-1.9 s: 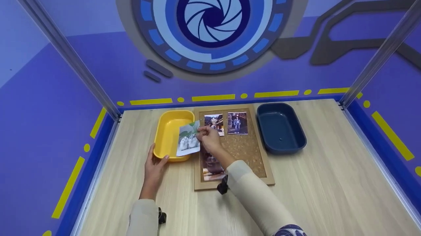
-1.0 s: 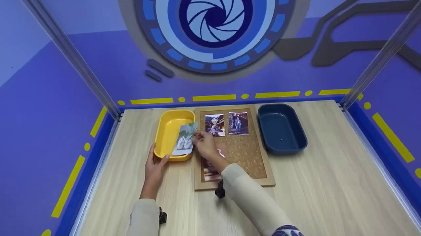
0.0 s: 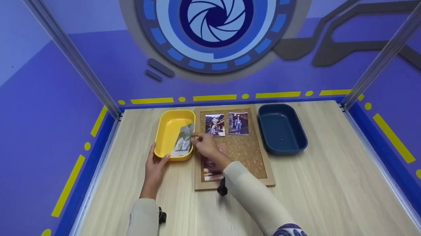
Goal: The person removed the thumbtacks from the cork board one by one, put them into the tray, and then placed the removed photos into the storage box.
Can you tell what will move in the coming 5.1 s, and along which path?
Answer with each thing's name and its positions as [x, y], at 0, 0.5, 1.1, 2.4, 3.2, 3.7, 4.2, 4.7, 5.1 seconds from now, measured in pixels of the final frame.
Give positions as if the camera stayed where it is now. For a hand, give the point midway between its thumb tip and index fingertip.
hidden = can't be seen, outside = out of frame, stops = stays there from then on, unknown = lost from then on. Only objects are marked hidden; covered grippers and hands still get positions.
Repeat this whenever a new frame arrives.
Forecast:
left hand: [164, 151] [163, 151] [163, 151] [187, 164] [204, 163] [206, 164] stops
right hand: [194, 139] [194, 138] [210, 138] [235, 141] [232, 143] [223, 147] [218, 148] stops

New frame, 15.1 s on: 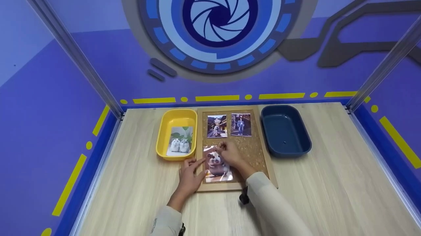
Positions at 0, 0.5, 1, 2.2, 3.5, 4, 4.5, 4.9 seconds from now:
small metal thumbtack: [216, 147] [217, 146] [221, 144] [229, 137] [252, 132] [261, 131] [272, 132] [279, 134]
right hand: [220, 152] [220, 150] [224, 148] [232, 141] [255, 134] [264, 134] [276, 135] [282, 136]

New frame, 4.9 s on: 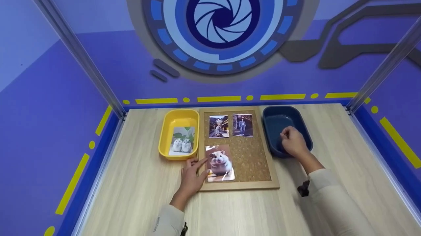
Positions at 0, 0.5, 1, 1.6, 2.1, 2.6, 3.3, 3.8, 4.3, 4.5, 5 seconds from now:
small metal thumbtack: [281, 134] hidden hidden hidden hidden [284, 143] stops
right hand: [284, 136] [288, 143] [291, 144] [290, 144] [291, 138] [287, 127] [271, 130] [259, 138] [247, 147] [242, 150] [233, 153]

